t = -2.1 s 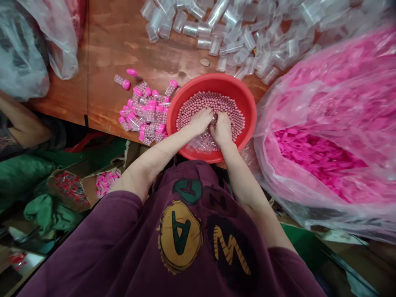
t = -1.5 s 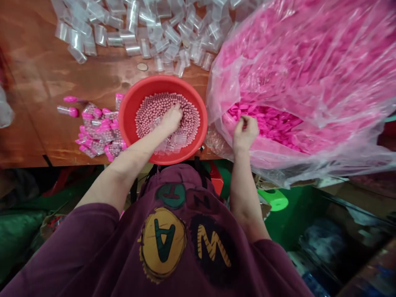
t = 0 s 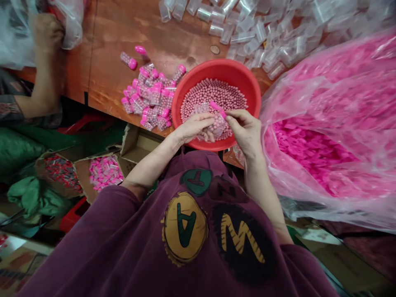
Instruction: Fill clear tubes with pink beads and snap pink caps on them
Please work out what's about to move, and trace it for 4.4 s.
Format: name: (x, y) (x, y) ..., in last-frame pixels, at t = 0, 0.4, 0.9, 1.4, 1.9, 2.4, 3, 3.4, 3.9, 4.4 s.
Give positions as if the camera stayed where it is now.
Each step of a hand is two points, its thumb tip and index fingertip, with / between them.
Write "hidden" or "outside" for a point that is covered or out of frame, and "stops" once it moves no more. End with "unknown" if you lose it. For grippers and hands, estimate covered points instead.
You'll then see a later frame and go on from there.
clear plastic tube: (218, 120) (218, 123) (223, 119) (229, 120) (226, 131) (222, 125) (223, 126) (218, 129) (182, 107) hidden
pink plastic cap: (220, 111) (227, 108) (225, 108) (231, 108) (230, 127) (227, 116) (225, 117) (220, 122) (187, 101) hidden
clear plastic tube: hidden hidden hidden hidden hidden hidden hidden hidden (216, 124) (208, 108)
left hand: (219, 118)/(222, 120) (216, 119)/(219, 119) (223, 114)/(225, 113) (227, 114)/(231, 109) (234, 129)/(229, 129) (226, 113)/(226, 117) (227, 120)/(227, 121) (220, 120)/(223, 122) (185, 98)/(186, 100) (208, 109)/(210, 109)
right hand: (224, 115)/(223, 115) (230, 114)/(227, 112) (229, 112)/(227, 114) (235, 118)/(229, 116) (234, 109)/(223, 111) (208, 140)/(224, 108) (213, 130)/(222, 108) (209, 129)/(217, 114) (206, 126)/(215, 115) (207, 108)/(210, 107)

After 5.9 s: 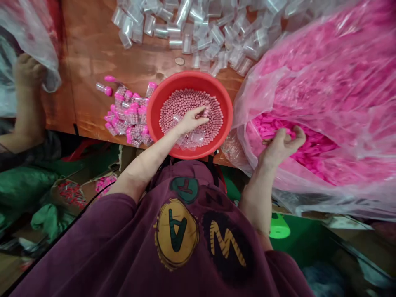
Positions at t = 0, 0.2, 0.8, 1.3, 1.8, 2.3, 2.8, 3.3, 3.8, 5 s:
clear plastic tube: (204, 114) (204, 116) (192, 126) (194, 130) (193, 130) (191, 131) (193, 130) (194, 132) (195, 129) (192, 125)
pink plastic cap: hidden (227, 119) (197, 120) (197, 122) (193, 124) (196, 121) (192, 124) (194, 125) (194, 122) (192, 117)
left hand: (208, 120)/(211, 109) (205, 119)/(209, 113) (192, 118)/(193, 124) (193, 128)/(198, 124) (190, 128)/(192, 122) (194, 128)/(193, 127) (195, 124)/(195, 122) (196, 126)/(197, 123) (196, 123)/(196, 122) (195, 118)/(194, 113)
right hand: (280, 127)/(286, 124) (234, 117)/(240, 115) (197, 128)/(194, 116) (198, 127)/(195, 117) (196, 125)/(192, 121) (197, 124)/(194, 119) (193, 128)/(190, 124) (195, 130)/(193, 126) (195, 127)/(192, 123) (195, 122)/(190, 115)

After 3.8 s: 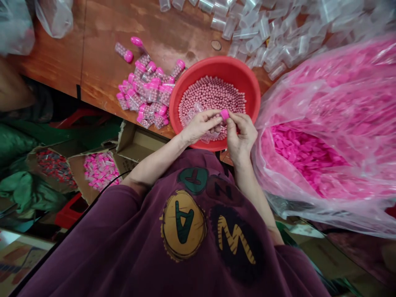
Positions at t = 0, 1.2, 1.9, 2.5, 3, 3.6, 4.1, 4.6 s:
clear plastic tube: (222, 121) (222, 116) (223, 122) (204, 132) (153, 93) hidden hidden hidden
pink plastic cap: (225, 114) (228, 107) (226, 113) (206, 125) (155, 84) hidden hidden hidden
clear plastic tube: hidden hidden hidden hidden (212, 115) (218, 114) (224, 106) (228, 111)
left hand: (226, 116)/(225, 114) (229, 109)/(230, 104) (231, 116)/(228, 113) (210, 126)/(211, 127) (162, 96)/(159, 81) (220, 115)/(219, 112) (218, 111)/(224, 111) (228, 119)/(234, 109)
right hand: (227, 118)/(221, 114) (234, 114)/(226, 105) (213, 127)/(224, 107) (197, 134)/(204, 129) (206, 116)/(210, 114) (216, 113)/(215, 114) (286, 136)/(281, 132) (276, 123)/(286, 132)

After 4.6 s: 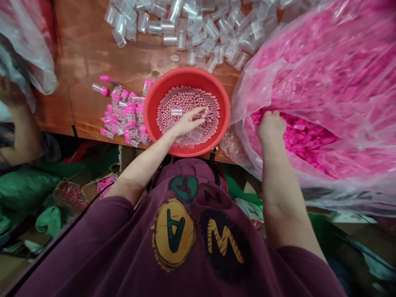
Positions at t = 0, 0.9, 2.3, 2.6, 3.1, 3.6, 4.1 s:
clear plastic tube: (204, 113) (192, 129) (191, 121) (194, 117) (196, 117) (195, 121) (194, 122)
pink plastic cap: hidden (192, 124) (190, 115) (197, 111) (196, 110) (195, 114) (195, 116)
left hand: (205, 120)/(210, 109) (190, 120)/(195, 126) (186, 114)/(196, 111) (188, 112)/(196, 108) (192, 113)/(198, 109) (196, 113)/(198, 113) (196, 111)/(197, 114)
right hand: (259, 110)/(270, 117) (194, 126)/(190, 125) (189, 120)/(187, 112) (200, 112)/(195, 106) (195, 113)/(197, 107) (195, 115)/(192, 114) (199, 121)/(203, 106)

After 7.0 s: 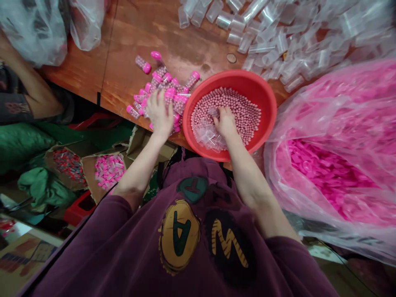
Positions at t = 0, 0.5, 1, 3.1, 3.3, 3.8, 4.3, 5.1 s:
clear plastic tube: (215, 113) (222, 123) (233, 115) (240, 124) (241, 126) (237, 126) (238, 128) (238, 133)
pink plastic cap: hidden hidden hidden hidden (254, 121) (255, 120) (247, 122) (243, 126)
right hand: (216, 118)/(215, 109) (219, 129)/(219, 117) (295, 157)/(291, 152) unknown

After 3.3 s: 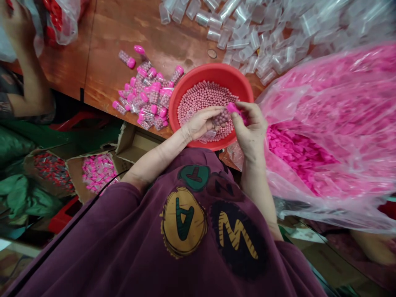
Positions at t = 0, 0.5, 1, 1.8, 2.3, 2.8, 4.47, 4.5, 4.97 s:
clear plastic tube: (223, 116) (220, 116) (221, 118) (220, 121) (220, 124) (217, 125) hidden hidden hidden
pink plastic cap: (232, 108) (235, 109) (227, 111) (224, 114) (224, 117) (219, 116) hidden hidden hidden
clear plastic tube: hidden hidden hidden hidden hidden hidden (207, 120) (207, 120) (207, 108)
left hand: (220, 108)/(228, 109) (216, 110)/(226, 109) (221, 113)/(225, 109) (226, 116)/(226, 113) (228, 118)/(223, 117) (224, 117)/(222, 117) (195, 119)/(200, 122) (195, 118)/(199, 121) (204, 115)/(209, 111)
right hand: (232, 111)/(232, 103) (236, 114)/(231, 107) (229, 113)/(224, 110) (231, 124)/(223, 113) (222, 123)/(223, 112) (207, 126)/(216, 112) unknown

